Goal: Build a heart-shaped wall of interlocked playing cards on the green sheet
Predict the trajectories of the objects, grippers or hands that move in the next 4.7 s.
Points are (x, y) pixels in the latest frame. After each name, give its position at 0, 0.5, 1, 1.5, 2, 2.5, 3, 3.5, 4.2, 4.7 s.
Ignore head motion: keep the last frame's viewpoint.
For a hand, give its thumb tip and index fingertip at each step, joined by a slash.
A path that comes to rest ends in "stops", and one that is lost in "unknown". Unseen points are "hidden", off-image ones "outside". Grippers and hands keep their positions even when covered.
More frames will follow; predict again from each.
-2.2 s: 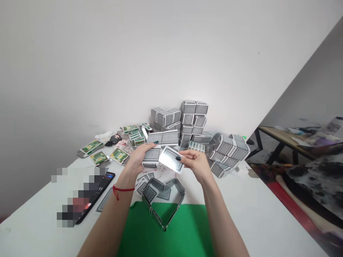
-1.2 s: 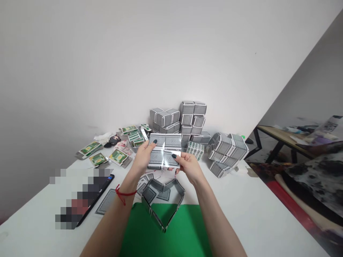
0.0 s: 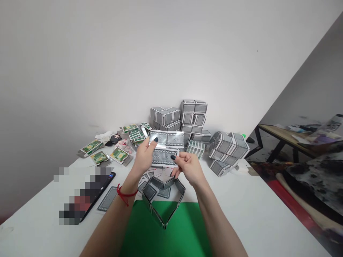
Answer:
panel of interlocked playing cards: (163, 145) (165, 146) (162, 144) (165, 146) (165, 146) (167, 146) (167, 147) (166, 144) (171, 145) (171, 144)
left hand: (158, 141)/(160, 139) (158, 141)/(161, 138) (155, 141)/(158, 139) (157, 142)/(158, 143) (159, 142)/(160, 142) (160, 143)/(161, 143) (161, 143)/(162, 145) (157, 141)/(159, 141) (163, 143)/(165, 144) (163, 140)/(166, 137)
right hand: (171, 155)/(176, 163) (172, 157)/(176, 164) (178, 156)/(182, 163) (175, 159)/(178, 163) (171, 157)/(177, 166) (171, 158)/(176, 167) (171, 158)/(176, 166) (174, 154)/(174, 162) (168, 158)/(168, 166) (171, 159)/(171, 160)

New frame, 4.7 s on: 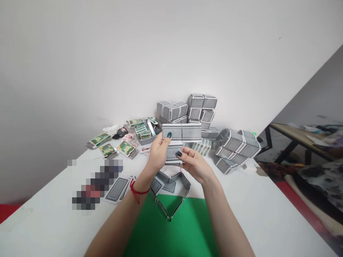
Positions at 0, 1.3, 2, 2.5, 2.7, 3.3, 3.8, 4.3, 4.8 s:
panel of interlocked playing cards: (178, 139) (166, 140) (171, 145) (173, 148) (173, 148) (173, 148) (173, 149) (175, 154) (176, 156)
gray-backed playing card: hidden (184, 158) (195, 143) (188, 146) (190, 144) (190, 145) (188, 146) stops
left hand: (171, 135)/(174, 131) (160, 138)/(153, 131) (164, 143)/(160, 137) (169, 147)/(169, 131) (168, 146)/(168, 131) (169, 147)/(168, 131) (170, 145)/(170, 133) (170, 141)/(170, 145) (173, 143)/(172, 149)
right hand: (179, 155)/(178, 155) (186, 157)/(189, 158) (198, 145)/(196, 143) (194, 148)/(195, 142) (196, 146)/(196, 141) (196, 146)/(196, 142) (193, 148)/(193, 143) (189, 149)/(190, 144) (189, 147)/(190, 143)

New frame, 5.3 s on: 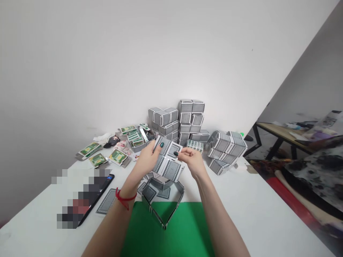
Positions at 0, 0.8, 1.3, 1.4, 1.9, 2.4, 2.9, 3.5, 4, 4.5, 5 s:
panel of interlocked playing cards: (166, 161) (164, 164) (167, 165) (167, 165) (169, 165) (170, 165) (172, 168) (173, 170) (170, 163) (172, 165) (173, 166)
gray-backed playing card: (174, 151) (172, 152) (176, 154) (177, 155) (178, 155) (180, 154) (180, 155) (180, 156) (178, 152) (179, 154) (180, 154)
left hand: (161, 146)/(162, 149) (163, 146)/(163, 145) (164, 147)/(163, 145) (165, 148)/(164, 146) (167, 148)/(165, 148) (162, 150)/(167, 148) (162, 153)/(166, 155) (164, 165)/(168, 156) (165, 147)/(166, 148) (166, 151)/(165, 152) (165, 151)/(166, 151)
right hand: (176, 155)/(179, 155) (176, 156)/(179, 150) (178, 157)/(185, 155) (177, 157)/(184, 155) (176, 156)/(183, 156) (180, 156)/(185, 154) (180, 157)/(186, 154) (178, 156)/(185, 155) (177, 154)/(184, 154) (175, 155)/(183, 156) (178, 157)/(188, 157)

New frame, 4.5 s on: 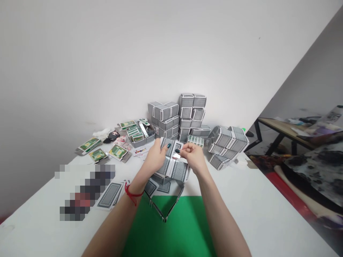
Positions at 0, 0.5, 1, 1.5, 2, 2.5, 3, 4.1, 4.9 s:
panel of interlocked playing cards: (171, 161) (173, 161) (169, 155) (171, 156) (174, 161) (166, 146) (171, 136) (170, 144) (160, 150)
gray-backed playing card: (179, 149) (180, 149) (173, 145) (174, 146) (177, 149) hidden hidden hidden hidden
left hand: (165, 146)/(165, 147) (165, 146)/(166, 147) (160, 144)/(161, 143) (167, 147)/(168, 146) (169, 149)/(170, 147) (150, 135)/(148, 136) (161, 139)/(161, 137) (159, 142)/(156, 136) (153, 137)/(152, 139)
right hand: (175, 150)/(183, 151) (178, 153)/(188, 152) (184, 146)/(183, 144) (175, 149)/(174, 142) (177, 149)/(181, 151) (187, 145)/(188, 145) (179, 143)/(183, 153) (180, 144)/(179, 148) (170, 155)/(170, 155)

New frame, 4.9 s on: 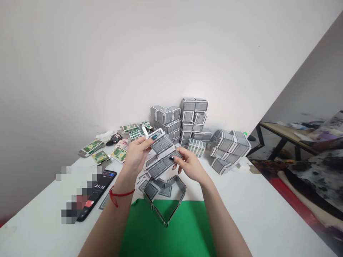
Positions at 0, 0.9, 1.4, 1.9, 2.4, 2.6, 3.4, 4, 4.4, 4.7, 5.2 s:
panel of interlocked playing cards: (162, 153) (166, 155) (167, 155) (170, 145) (155, 140) (150, 139) (155, 145) (153, 155) (155, 155) stops
gray-backed playing card: hidden hidden hidden hidden (166, 173) (166, 173) (166, 173) (169, 172) (179, 167) (176, 166) (175, 166)
left hand: (156, 140)/(155, 142) (160, 141)/(160, 138) (162, 143)/(161, 137) (161, 142)/(160, 146) (153, 142)/(155, 140) (148, 140)/(151, 137) (154, 146)/(155, 144) (153, 157)/(154, 155) (155, 157)/(155, 156) stops
right hand: (172, 158)/(172, 158) (175, 155)/(176, 158) (178, 152)/(178, 150) (181, 147)/(183, 142) (183, 149)/(182, 149) (171, 164)/(170, 161) (168, 177)/(168, 164) (172, 168)/(174, 169) (179, 161)/(179, 165) (178, 166)/(179, 164) (179, 166)/(179, 165)

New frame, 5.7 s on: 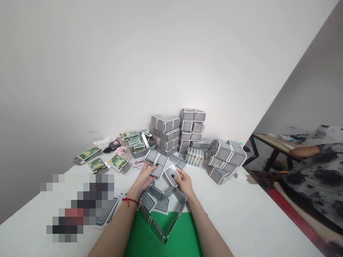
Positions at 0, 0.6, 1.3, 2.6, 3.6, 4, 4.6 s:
left hand: (158, 167)/(155, 163) (159, 166)/(155, 161) (164, 168)/(159, 163) (161, 165)/(161, 165) (164, 167)/(163, 171) (166, 169)/(165, 173) (165, 169)/(165, 169)
right hand: (172, 177)/(173, 172) (172, 177)/(170, 172) (172, 176)/(171, 173) (170, 176)/(168, 183) (170, 176)/(170, 184) (170, 174)/(170, 181) (174, 173)/(172, 170)

